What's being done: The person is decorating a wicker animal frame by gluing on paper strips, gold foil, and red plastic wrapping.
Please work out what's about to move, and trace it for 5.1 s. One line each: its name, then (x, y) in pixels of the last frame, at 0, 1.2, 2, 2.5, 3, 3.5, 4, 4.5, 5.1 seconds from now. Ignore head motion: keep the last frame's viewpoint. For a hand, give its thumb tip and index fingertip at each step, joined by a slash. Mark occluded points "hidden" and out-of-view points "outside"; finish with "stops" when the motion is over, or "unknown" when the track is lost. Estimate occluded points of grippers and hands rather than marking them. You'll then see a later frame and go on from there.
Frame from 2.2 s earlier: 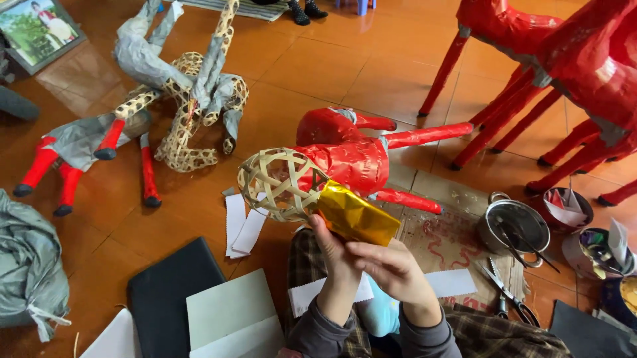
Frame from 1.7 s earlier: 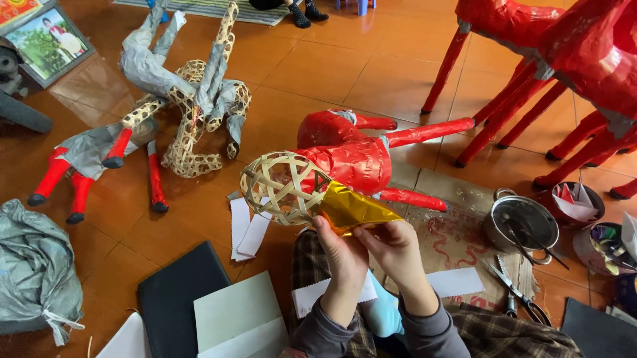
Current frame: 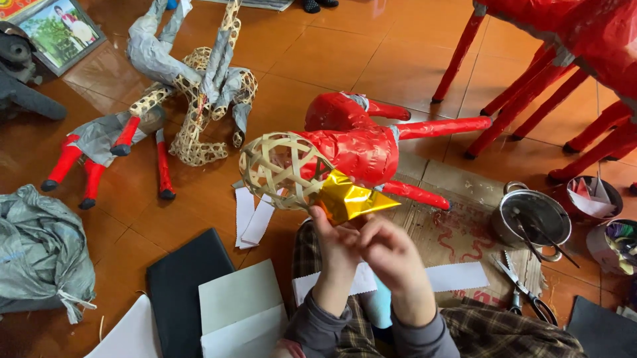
red paper horse with wicker head: (338, 157) (339, 150) (334, 147) (337, 149) (336, 149) (333, 151) (336, 152) (333, 151) (348, 87)
gold foil piece: (350, 200) (353, 190) (340, 185) (341, 186) (342, 186) (346, 189) (351, 193) (348, 191) (319, 73)
left hand: (309, 207)/(344, 186) (321, 197)/(329, 169) (305, 191)/(324, 165) (317, 194)/(345, 174) (318, 197)/(348, 170) (319, 198)/(342, 170) (322, 196)/(340, 169) (328, 187)/(342, 165) (297, 56)/(322, 48)
right hand: (357, 256)/(354, 247) (364, 203)/(367, 191) (363, 193)/(371, 183) (367, 195)/(366, 195) (363, 207)/(363, 199) (362, 190)/(371, 165) (358, 195)/(361, 150) (358, 200)/(362, 149) (377, 200)/(374, 182)

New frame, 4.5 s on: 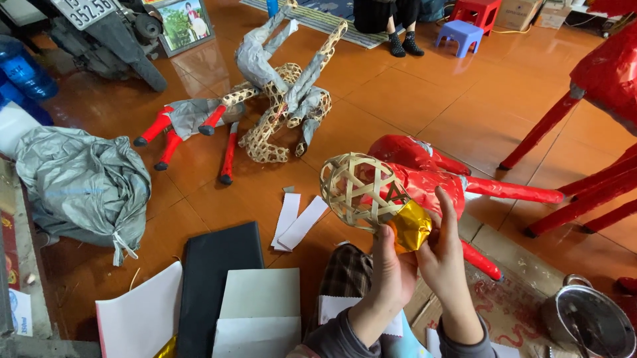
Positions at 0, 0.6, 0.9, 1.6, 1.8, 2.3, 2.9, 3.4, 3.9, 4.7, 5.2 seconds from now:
red paper horse with wicker head: (406, 185) (438, 132) (471, 129) (536, 154) (540, 154) (551, 157) (557, 168) (557, 171) (576, 172) (590, 173) (579, 176)
gold foil piece: (410, 226) (414, 113) (455, 112) (547, 154) (552, 157) (565, 159) (572, 173) (578, 179) (581, 178) (583, 181) (564, 180)
left hand: (395, 215)/(411, 200) (401, 94)/(422, 93) (446, 81)/(467, 94) (562, 125)/(542, 138) (569, 129)/(543, 140) (587, 127)/(563, 144) (612, 138)/(570, 147) (619, 144)/(557, 141) (534, 151)/(569, 153) (545, 196)/(549, 178) (548, 186)/(554, 148)
right hand: (417, 237)/(436, 190) (441, 242)/(442, 224) (447, 235)/(441, 218) (497, 169)/(507, 170) (505, 168)/(508, 173) (510, 191)/(512, 172) (546, 210)/(554, 220) (567, 206)/(577, 223) outside outside outside

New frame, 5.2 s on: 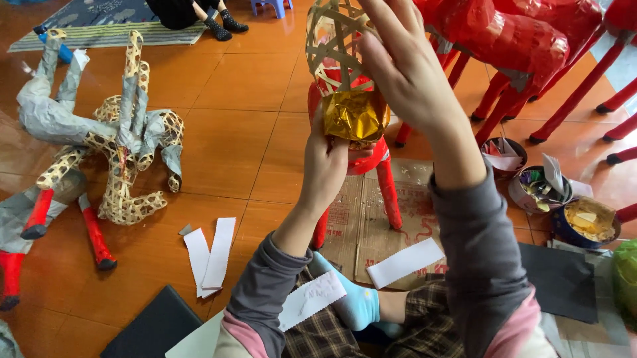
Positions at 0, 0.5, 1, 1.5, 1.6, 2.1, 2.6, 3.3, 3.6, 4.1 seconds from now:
red paper horse with wicker head: (350, 114) (346, 109) (347, 111) (352, 110) (352, 110) (351, 120) (361, 126) (354, 108) stops
gold foil piece: (354, 116) (352, 110) (358, 94) stops
glue-stained white and red paper strip: (308, 302) (308, 302) (308, 302) (308, 302) (308, 302) (308, 302) (308, 302) (308, 302) (309, 300) (335, 225)
left hand: (345, 128)/(333, 93) (357, 126)/(305, 92) (326, 140)/(299, 94) (318, 81)/(293, 57) (315, 85)/(286, 57) (337, 187)/(321, 160) (331, 188)/(323, 174) (304, 237)/(302, 230) (318, 307)/(318, 319) (314, 228)/(328, 216)
right hand: (366, 37)/(358, 7) (354, 130)/(350, 100) (393, 121)/(385, 60) (369, 15)/(363, 12) (388, 17)/(380, 18) (389, 149)/(408, 111) (378, 188)/(384, 172) (371, 260)/(369, 263) (332, 295)/(333, 302) (351, 232)/(353, 256)

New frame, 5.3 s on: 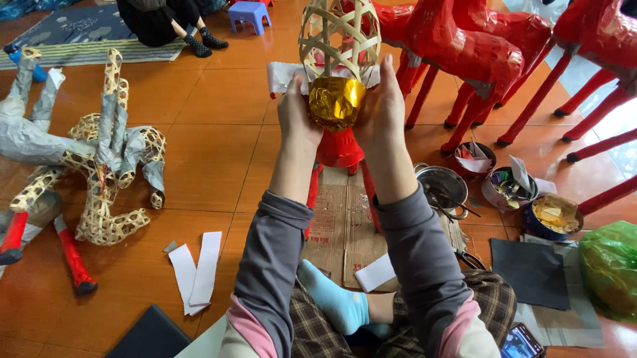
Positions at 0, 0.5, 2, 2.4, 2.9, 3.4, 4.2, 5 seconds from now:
glue-stained white and red paper strip: (320, 78) (311, 72) (292, 43) hidden hidden hidden hidden hidden
white and red paper strip: (378, 272) (378, 272) (378, 272) (378, 272) (378, 272) (378, 272) (397, 260) (354, 241)
thin wooden glue stick: (441, 206) hidden hidden hidden hidden hidden (427, 198) (427, 180)
left hand: (300, 76)/(309, 75) (286, 51)/(305, 60) (324, 37)/(295, 24) (324, 35)/(290, 7) unknown
right hand: (387, 60)/(363, 59) (348, 60)/(339, 57) (382, 37)/(372, 13) (337, 33)/(353, 4) unknown

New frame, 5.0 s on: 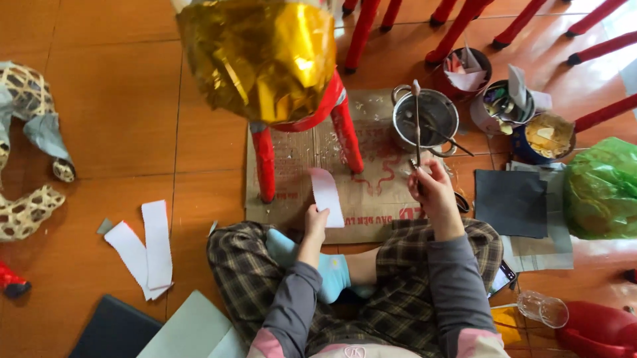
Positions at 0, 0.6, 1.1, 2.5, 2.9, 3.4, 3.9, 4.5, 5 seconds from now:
red paper horse with wicker head: (279, 70) (279, 70) (279, 70) (279, 70) (279, 70) (279, 70) (279, 70) (271, 61) (267, 63)
white and red paper strip: (326, 197) (329, 190) (328, 189) (337, 201) (337, 202) (337, 213) (262, 154) (254, 30) (251, 24)
thin wooden glue stick: (417, 129) (327, 176) (357, 231) (354, 181) (411, 182) (438, 156) stops
left hand: (329, 211)/(323, 208) (340, 208)/(328, 209) (335, 211)/(332, 210) (343, 224)/(335, 225) (343, 223)/(335, 212) (339, 223)/(337, 194) (270, 180)/(273, 166) (153, 40)/outside (163, 49)/outside
right hand: (416, 169)/(420, 163) (345, 191)/(333, 183) (381, 246)/(370, 240) (365, 201)/(360, 193) (411, 207)/(408, 196) (370, 186)/(341, 212) (328, 152)/(248, 151) (374, 71)/outside (366, 66)/outside

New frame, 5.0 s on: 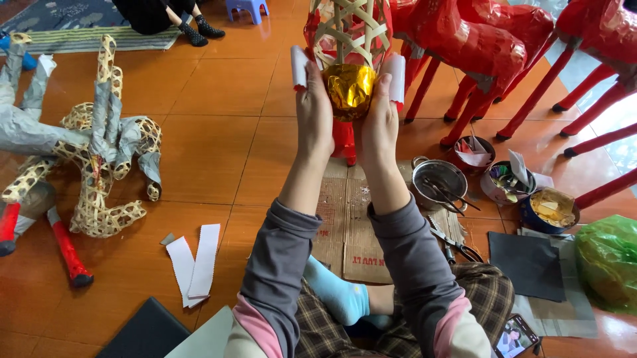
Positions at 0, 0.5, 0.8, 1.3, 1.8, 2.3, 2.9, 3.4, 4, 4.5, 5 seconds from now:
red paper horse with wicker head: (347, 89) (346, 93) (346, 94) (348, 93) (346, 93) (345, 94) (343, 88) (344, 89) (346, 106) (343, 90) (343, 87)
white and red paper strip: (347, 72) (349, 68) (349, 67) (347, 61) (341, 60) (333, 64) (344, 68) (347, 69) (352, 68) stops
left hand: (328, 69)/(318, 61) (346, 57)/(307, 39) (353, 61)/(299, 40) (355, 63)/(308, 30) (344, 63)/(305, 37) (346, 64)/(300, 28) (326, 99)/(301, 57) (287, 68)/(266, 42) (333, 37)/(296, 15) (340, 135)/(343, 116) (342, 127)/(351, 113)
right hand: (388, 77)/(368, 66) (386, 74)/(367, 61) (385, 70)/(378, 60) (384, 88)/(406, 49) (354, 68)/(411, 16) (358, 64)/(365, 16) (357, 58)/(357, 27) (358, 57)/(359, 27) (365, 61)/(342, 14) (376, 120)/(373, 122) (351, 120)/(350, 131)

